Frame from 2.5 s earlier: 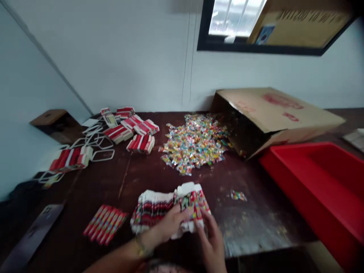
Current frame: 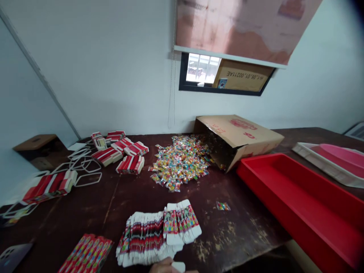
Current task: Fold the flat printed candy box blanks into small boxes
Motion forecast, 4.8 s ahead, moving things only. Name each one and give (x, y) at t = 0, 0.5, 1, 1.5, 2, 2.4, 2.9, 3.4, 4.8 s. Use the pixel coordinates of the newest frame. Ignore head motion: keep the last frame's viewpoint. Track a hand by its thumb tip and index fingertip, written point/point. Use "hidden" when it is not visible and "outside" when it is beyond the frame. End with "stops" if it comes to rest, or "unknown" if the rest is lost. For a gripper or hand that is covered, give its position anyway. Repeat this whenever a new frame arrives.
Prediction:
printed candy box: hidden outside outside outside outside (164, 254) (185, 263) (176, 263) (157, 261)
small clear candy packet: (223, 206) (223, 206) (223, 206) (223, 206) (223, 206) (212, 221) (190, 249) hidden hidden

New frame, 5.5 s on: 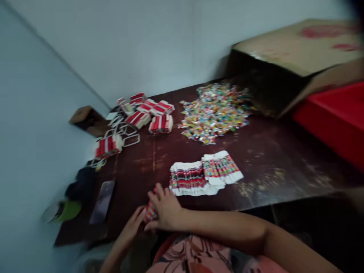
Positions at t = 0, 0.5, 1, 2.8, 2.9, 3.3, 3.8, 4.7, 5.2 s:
row of folded red candy boxes: (151, 211) (226, 212) (345, 214) hidden hidden hidden hidden hidden hidden
printed candy box: hidden hidden hidden (217, 185) (207, 205) (214, 194) (225, 212) (224, 228) (221, 220)
right hand: (149, 229)/(152, 192) (160, 215)/(163, 213) (335, 222)/(352, 201) (213, 203)/(214, 194) (209, 205)/(209, 200) (224, 189)/(221, 192) (238, 203)/(239, 206) (225, 210)/(218, 211) (226, 205)/(216, 205)

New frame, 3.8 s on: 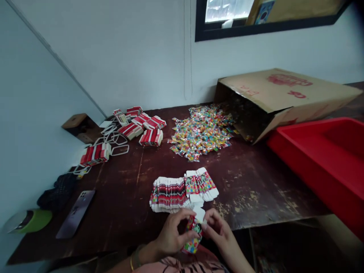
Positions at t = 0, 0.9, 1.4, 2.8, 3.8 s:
printed candy box: (193, 231) (189, 247) (187, 236) (181, 196) (187, 203)
left hand: (198, 235)/(195, 218) (190, 230)/(201, 215) (185, 243)/(197, 225) (187, 207)/(190, 194) (187, 203)/(194, 200)
right hand: (205, 222)/(207, 226) (191, 228)/(185, 229) (193, 224)/(185, 223) (187, 190)/(185, 183) (191, 203)/(182, 204)

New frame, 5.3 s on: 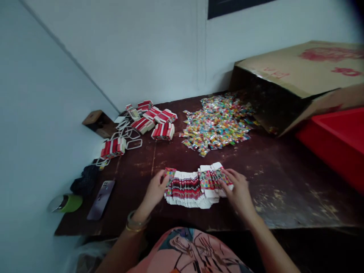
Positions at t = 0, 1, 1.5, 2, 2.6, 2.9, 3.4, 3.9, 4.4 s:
printed candy box: (168, 179) (150, 177) stops
printed candy box: (221, 180) (205, 216) (204, 218) (207, 223) (203, 232) (205, 236) (201, 237) (196, 226) (173, 232)
left hand: (170, 177)/(172, 175) (211, 223)/(215, 221) (213, 222)/(210, 214) (208, 223)/(204, 206) (200, 219)/(203, 205) (205, 224)/(212, 216) (197, 223)/(205, 208) (194, 218)/(201, 206) (168, 242)/(175, 233)
right hand: (220, 182)/(221, 174) (212, 204)/(209, 202) (205, 213)/(209, 218) (217, 204)/(214, 203) (209, 215)/(207, 227) (207, 227)/(205, 230) (206, 227)/(195, 219) (203, 226)/(198, 224) (204, 155)/(203, 147)

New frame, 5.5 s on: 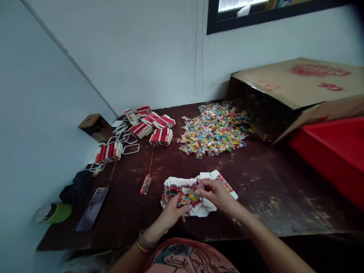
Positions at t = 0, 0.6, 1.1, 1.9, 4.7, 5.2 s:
printed candy box: (187, 199) (191, 206) (191, 212) (150, 185) (143, 186) (143, 186)
left hand: (192, 205)/(190, 198) (187, 194)/(198, 206) (191, 203)/(201, 201) (151, 188)/(149, 181) unknown
right hand: (198, 187)/(200, 191) (195, 196)/(195, 193) (194, 203)/(188, 202) (174, 207)/(168, 200) unknown

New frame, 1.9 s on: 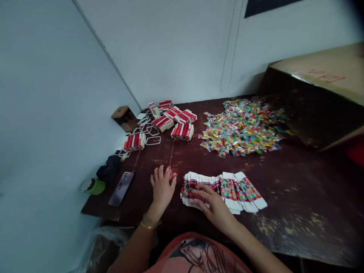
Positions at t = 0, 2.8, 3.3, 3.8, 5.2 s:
few clear candy packets: hidden hidden (244, 148) (256, 168) (262, 171)

